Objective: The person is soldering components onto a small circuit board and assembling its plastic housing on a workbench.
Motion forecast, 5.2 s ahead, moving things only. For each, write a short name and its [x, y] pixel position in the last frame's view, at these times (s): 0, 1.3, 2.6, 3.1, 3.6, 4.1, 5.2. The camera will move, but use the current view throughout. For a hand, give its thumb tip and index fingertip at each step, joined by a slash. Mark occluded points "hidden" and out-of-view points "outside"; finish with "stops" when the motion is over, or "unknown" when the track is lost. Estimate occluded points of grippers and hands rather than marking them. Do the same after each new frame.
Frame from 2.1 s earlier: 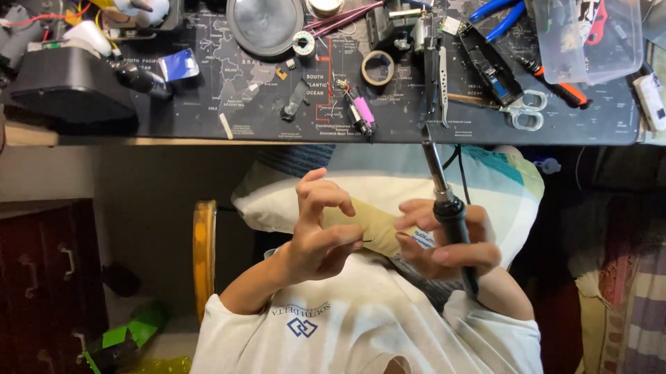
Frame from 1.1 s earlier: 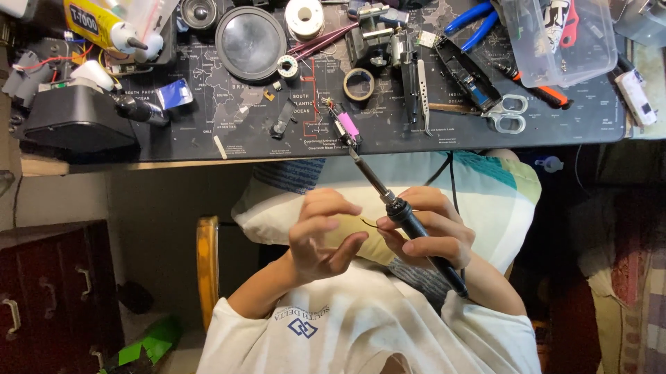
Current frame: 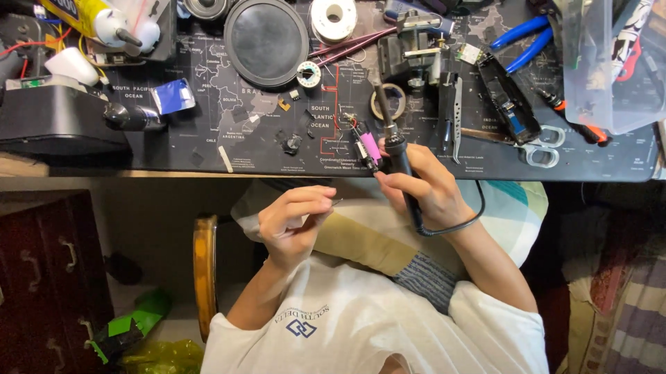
black soldering iron: [396, 151] [411, 145] [451, 181] [455, 185] [456, 187] [443, 191] [388, 197]
blue circuit board with pink battery: [366, 146] [369, 132] [356, 131] [364, 130] [370, 133] stops
short thin black wire: [336, 203] hidden hidden [374, 161] [376, 158] [375, 153] hidden
left hand: [334, 203]/[329, 208] [315, 142]/[326, 150] [352, 147]/[348, 149] [365, 154]/[363, 159] [369, 154]/[365, 156] [369, 150]/[364, 153] [374, 168]/[368, 167]
right hand: [379, 173]/[382, 178] [380, 157]/[393, 166] [476, 192]/[473, 183] [476, 196]/[477, 187] [476, 198]/[477, 190] [463, 203]/[459, 193] [383, 212]/[384, 189]

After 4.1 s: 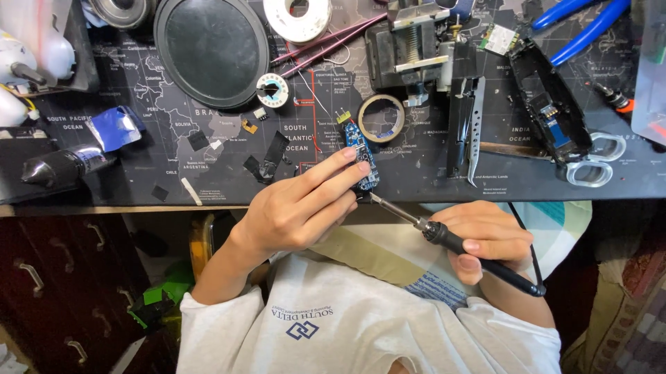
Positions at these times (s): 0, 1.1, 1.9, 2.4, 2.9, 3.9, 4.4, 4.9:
black soldering iron: [448, 239] [381, 239] [466, 212] [471, 230] [456, 226] [454, 232] stops
short thin black wire: [361, 198] hidden [366, 210] [372, 189] [371, 186] [369, 190] stops
left hand: [352, 198]/[348, 195] [357, 223]/[352, 217] [361, 214]/[348, 216] [367, 195]/[357, 200] stops
right hand: [473, 256]/[468, 246] [376, 253]/[376, 232] [430, 245]/[443, 249] [504, 245]/[501, 236] [480, 241]/[483, 234] stops

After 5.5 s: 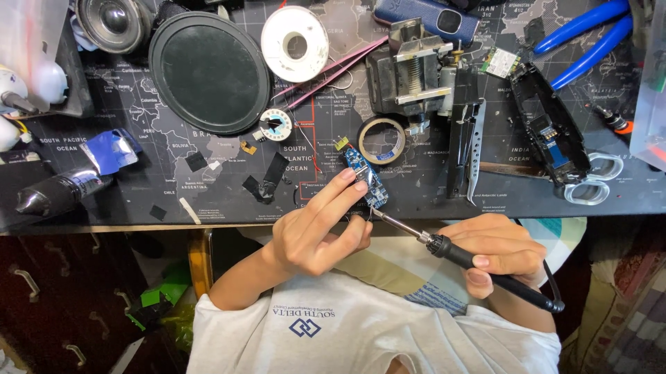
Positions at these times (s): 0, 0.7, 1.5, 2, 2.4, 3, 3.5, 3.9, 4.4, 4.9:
black soldering iron: [455, 253] [454, 253] [455, 255] [457, 253] [454, 253] [455, 254] [453, 254] [457, 262] [438, 281] [434, 280]
right hand: [479, 269]/[480, 261] [480, 270]/[480, 261] [478, 269]/[480, 261] [481, 270]/[484, 263] [476, 269]/[480, 262] [476, 270]/[481, 264] [476, 268]/[480, 263] [478, 281]/[481, 271] [449, 310]/[459, 295] [447, 306]/[455, 293]

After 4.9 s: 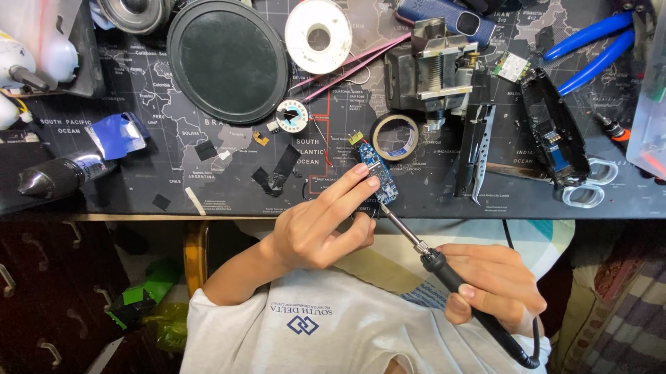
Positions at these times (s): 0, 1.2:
black soldering iron: [444, 273] [448, 216]
left hand: [367, 214]/[357, 223] [374, 227]/[359, 225]
right hand: [457, 299]/[466, 286] [421, 229]/[425, 195]

